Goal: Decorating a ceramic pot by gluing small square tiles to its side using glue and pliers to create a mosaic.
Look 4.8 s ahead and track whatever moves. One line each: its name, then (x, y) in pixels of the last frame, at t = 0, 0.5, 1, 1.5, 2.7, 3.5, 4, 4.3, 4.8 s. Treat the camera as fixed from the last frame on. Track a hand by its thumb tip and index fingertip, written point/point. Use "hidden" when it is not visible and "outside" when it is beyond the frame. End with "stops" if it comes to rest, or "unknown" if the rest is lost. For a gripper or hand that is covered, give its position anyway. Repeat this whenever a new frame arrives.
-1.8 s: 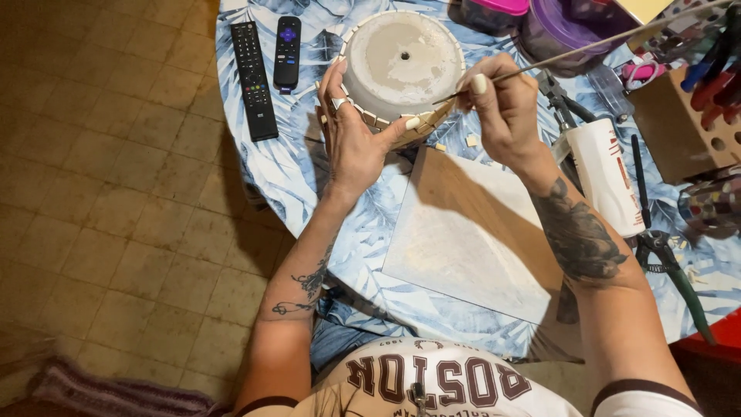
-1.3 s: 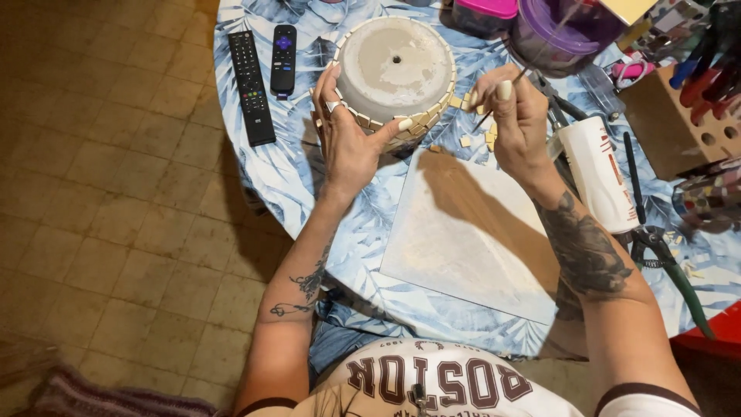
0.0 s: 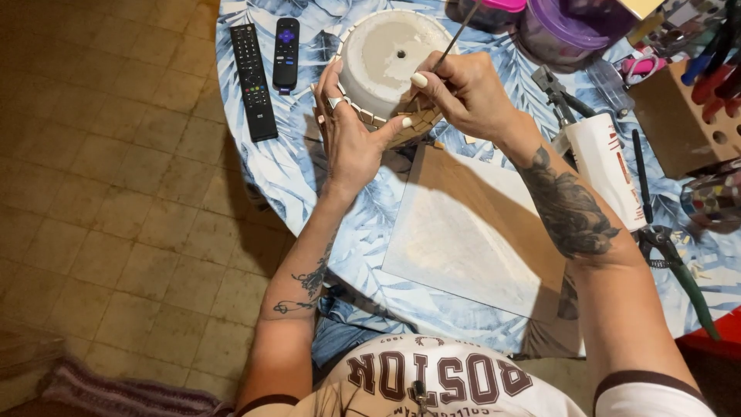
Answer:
long thin wooden stick: (455, 38) (461, 35) (541, 30) hidden (537, 66) stops
left hand: (408, 116)/(337, 62) (407, 115)/(337, 63) (409, 114)/(337, 63) (367, 135)/(362, 141) (367, 162)/(358, 142) (368, 164)/(361, 143) (382, 170)/(378, 142) (397, 176)/(387, 121) (400, 175)/(396, 117)
right hand: (416, 76)/(411, 92) (420, 72)/(415, 91) (490, 66)/(475, 85) (494, 169)/(500, 178) (400, 159)/(400, 120) (410, 148)/(401, 114) (409, 168)/(403, 134) (408, 162)/(403, 128) (407, 156)/(400, 118)

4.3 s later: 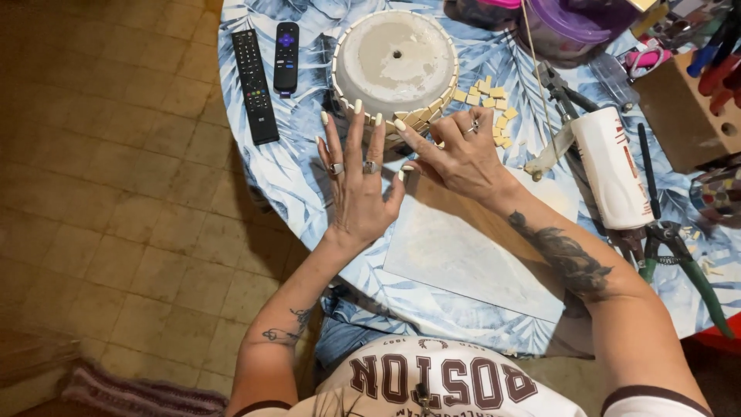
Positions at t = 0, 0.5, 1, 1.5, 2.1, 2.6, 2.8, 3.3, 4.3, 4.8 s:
left hand: (394, 175)/(381, 120) (398, 174)/(391, 116) (402, 175)/(392, 115) (402, 178)/(388, 118) (403, 178)/(396, 120) (403, 178)/(396, 118) (404, 177)/(397, 117) (405, 177)/(390, 118) (404, 176)/(389, 117) (404, 176)/(384, 118)
right hand: (405, 161)/(398, 127) (403, 155)/(395, 117) (407, 149)/(398, 116) (410, 163)/(401, 132) (413, 152)/(401, 118) (411, 152)/(401, 118) (410, 152)/(402, 119) (408, 156)/(403, 123) (406, 148)/(398, 118) (408, 146)/(399, 120)

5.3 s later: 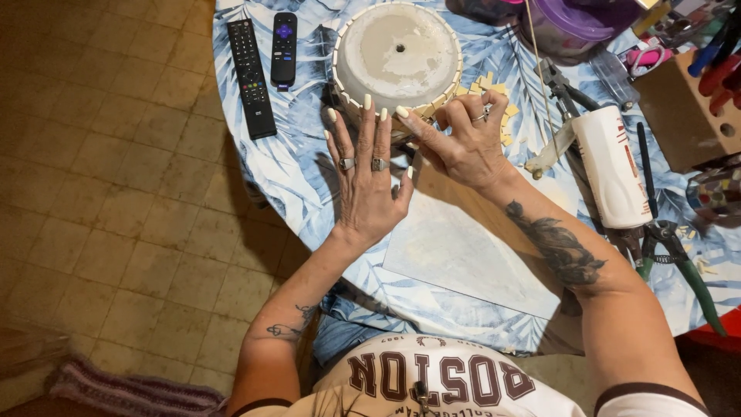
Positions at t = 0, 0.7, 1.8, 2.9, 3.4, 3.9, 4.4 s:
small square yellow tile: hidden hidden (555, 153) (431, 157) (426, 151) (418, 151) (412, 151)
left hand: (405, 171)/(387, 114) (403, 172)/(384, 114) (466, 229)/(475, 208) (431, 188)/(417, 148) (416, 168)/(417, 146) (405, 154)/(406, 157) (402, 151)/(403, 155)
right hand: (412, 140)/(402, 113) (428, 135)/(434, 106) (567, 146)/(561, 138) (442, 159)/(445, 138) (435, 151)/(447, 137) (426, 148)/(420, 148) (414, 154)/(414, 149)

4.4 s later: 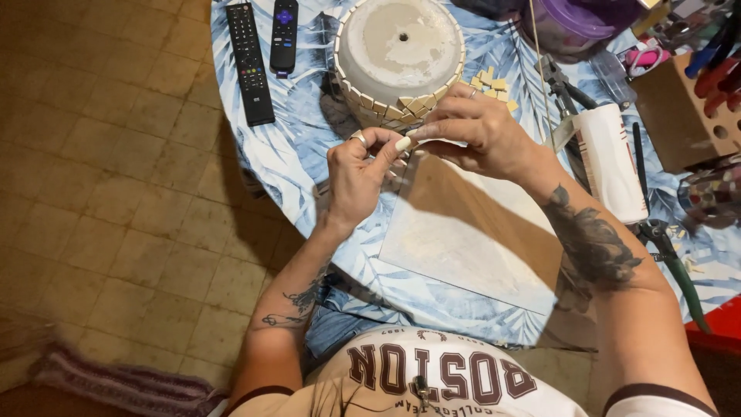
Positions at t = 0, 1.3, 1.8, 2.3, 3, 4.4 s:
small square yellow tile: (412, 140) (389, 109) (479, 80) (500, 123) hidden hidden
left hand: (403, 140)/(403, 144) (384, 124)/(374, 110) (396, 136)/(384, 123) (406, 145)/(401, 130) (397, 146)/(396, 131) (396, 148)/(398, 134)
right hand: (415, 144)/(414, 138) (405, 108)/(399, 107) (483, 76)/(485, 72) (504, 130)/(506, 118) (520, 94)/(505, 88) (528, 105)/(521, 99)

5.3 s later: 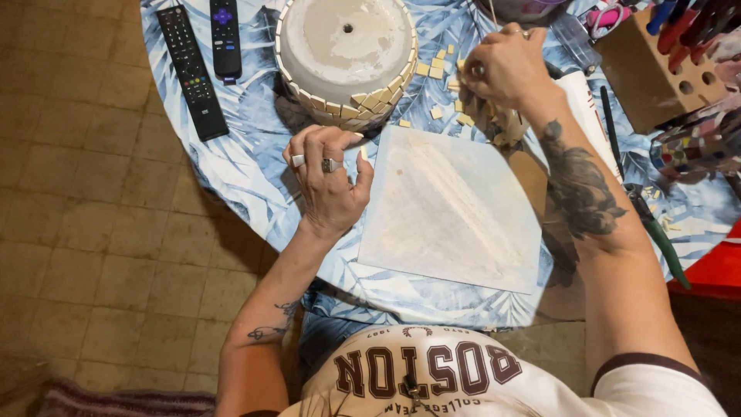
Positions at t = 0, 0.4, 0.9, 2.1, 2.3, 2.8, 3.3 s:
small square yellow tile: hidden (436, 66) (418, 100) (386, 112) (440, 61) hidden hidden
left hand: (355, 154)/(354, 139) (352, 155)/(351, 140) (355, 154)/(346, 137) (344, 152)/(328, 133) (337, 157)/(325, 138) (350, 163)/(343, 142) (346, 156)/(342, 140)
right hand: (461, 83)/(475, 73) (449, 62)/(432, 56) (432, 92)/(428, 96) (392, 122)/(384, 107) (447, 65)/(445, 56) (450, 57)/(435, 50) (414, 77)/(423, 65)

